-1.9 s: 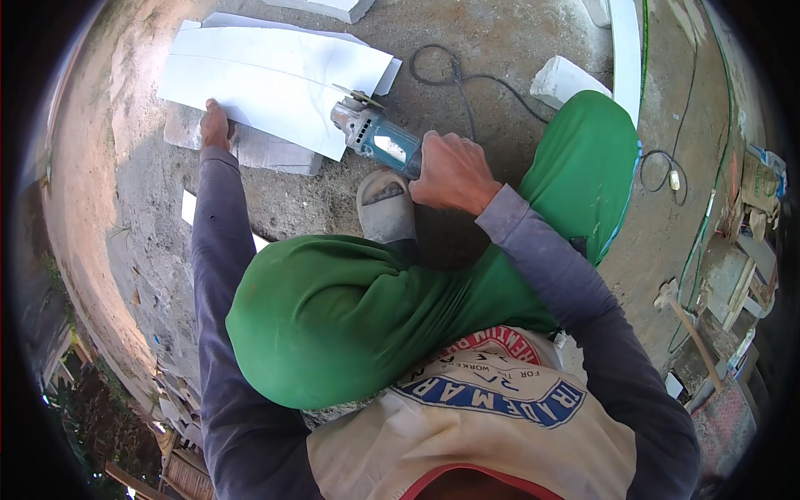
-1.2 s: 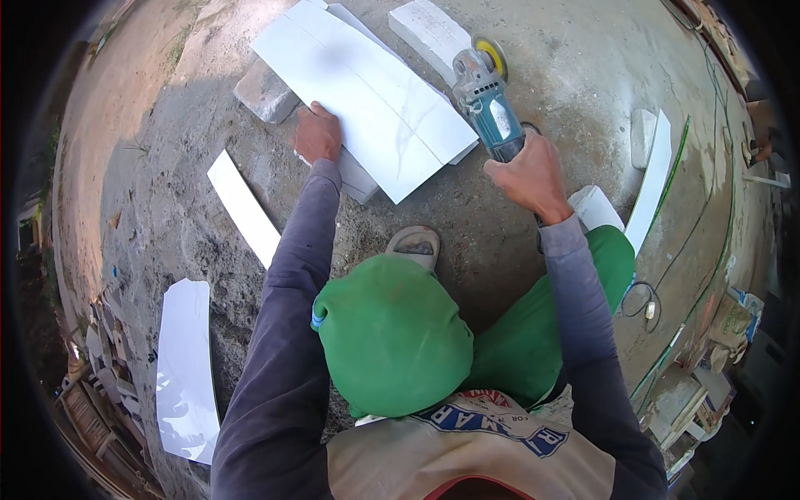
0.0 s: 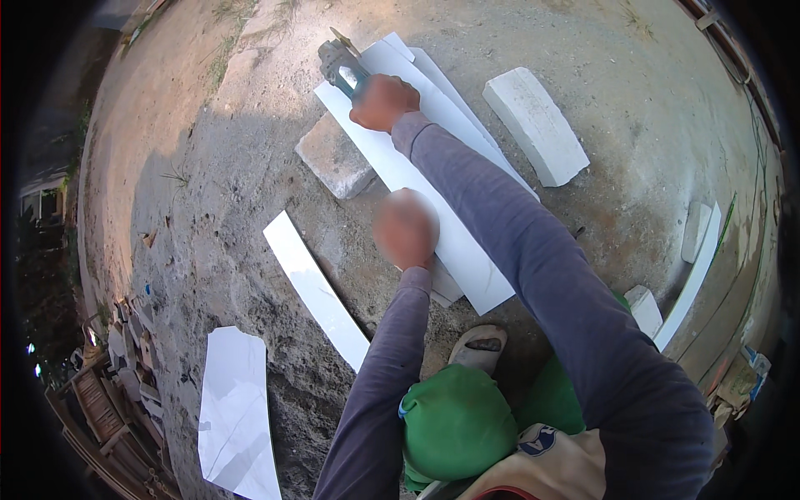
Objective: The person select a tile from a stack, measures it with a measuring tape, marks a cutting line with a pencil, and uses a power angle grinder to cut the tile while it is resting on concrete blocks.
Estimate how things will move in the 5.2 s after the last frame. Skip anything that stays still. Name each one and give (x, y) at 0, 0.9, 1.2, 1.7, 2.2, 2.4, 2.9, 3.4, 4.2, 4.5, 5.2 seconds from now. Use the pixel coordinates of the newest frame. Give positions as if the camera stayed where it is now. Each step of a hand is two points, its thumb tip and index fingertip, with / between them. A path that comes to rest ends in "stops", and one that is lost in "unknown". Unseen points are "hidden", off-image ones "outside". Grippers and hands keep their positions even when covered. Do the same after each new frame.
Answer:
teal angle grinder: (349, 75) (345, 74) (346, 73) (348, 76) (351, 82) (354, 84) (360, 92) (363, 95) (370, 101) (371, 101) (377, 111)
right hand: (364, 114)/(373, 103) (356, 111)/(366, 100) (358, 110)/(370, 99) (360, 115)/(374, 102) (364, 119)/(379, 105) (367, 123)/(381, 109) (374, 131)/(388, 117) (377, 137)/(386, 126) (384, 145)/(393, 132) (386, 145)/(399, 130) (394, 157)/(407, 141)

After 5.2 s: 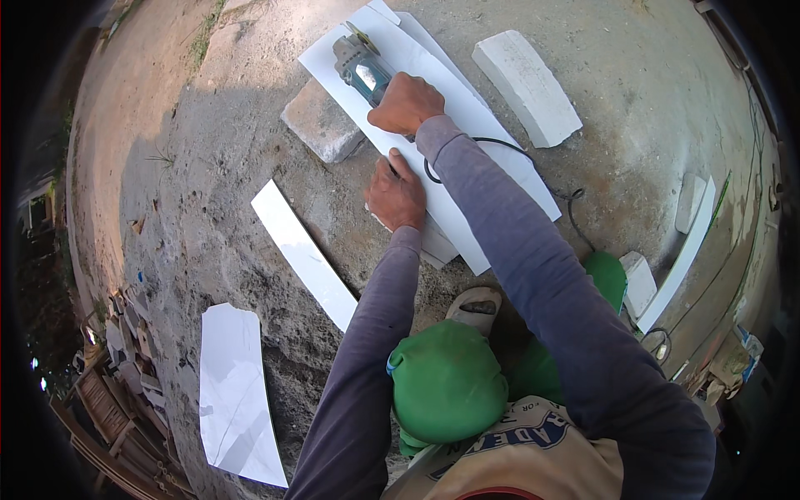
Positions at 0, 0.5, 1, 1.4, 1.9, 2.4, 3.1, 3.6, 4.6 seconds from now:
teal angle grinder: (365, 72) (371, 77) (378, 83) (384, 92) (384, 93) (391, 98) (397, 107) (402, 111) (412, 123)
right hand: (383, 117)/(396, 102) (392, 121)/(404, 108) (399, 128)/(410, 117) (407, 138)/(418, 127) (402, 141)/(412, 124) (407, 154)/(422, 137) (408, 162)/(427, 144) (405, 160)/(432, 145) (403, 167)/(443, 158)

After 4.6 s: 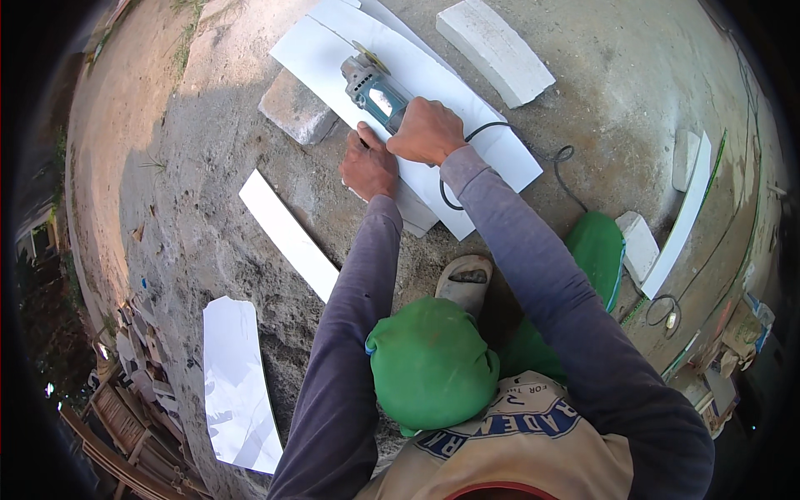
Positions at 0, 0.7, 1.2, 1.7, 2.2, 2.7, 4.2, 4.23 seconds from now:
teal angle grinder: (376, 95) (387, 103) (392, 109) (403, 115) (421, 134) (397, 117) (404, 121) (402, 123)
right hand: (371, 137)/(413, 127) (418, 151)/(427, 142) (424, 156)/(431, 149) (433, 168)/(442, 160) (445, 184)/(462, 168) (428, 163)/(437, 149) (433, 170)/(438, 164) (434, 171)/(439, 165)

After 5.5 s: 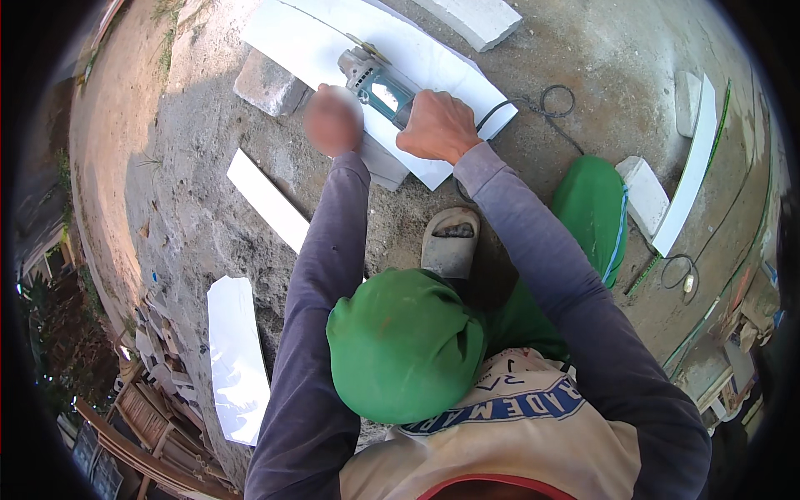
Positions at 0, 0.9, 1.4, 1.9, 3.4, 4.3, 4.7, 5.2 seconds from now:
teal angle grinder: (379, 87) (389, 94) (397, 103) (404, 108) (388, 90) (396, 95) stops
large white tile with pencil lines: (376, 69) (378, 67) (379, 68) (379, 71) (366, 55) stops
right hand: (420, 132)/(425, 129) (426, 140)/(432, 137) (433, 150)/(440, 144) (438, 157)/(449, 147) (424, 133)/(439, 116) (432, 140)/(445, 125) (438, 146)/(450, 133) (436, 142)/(446, 133)

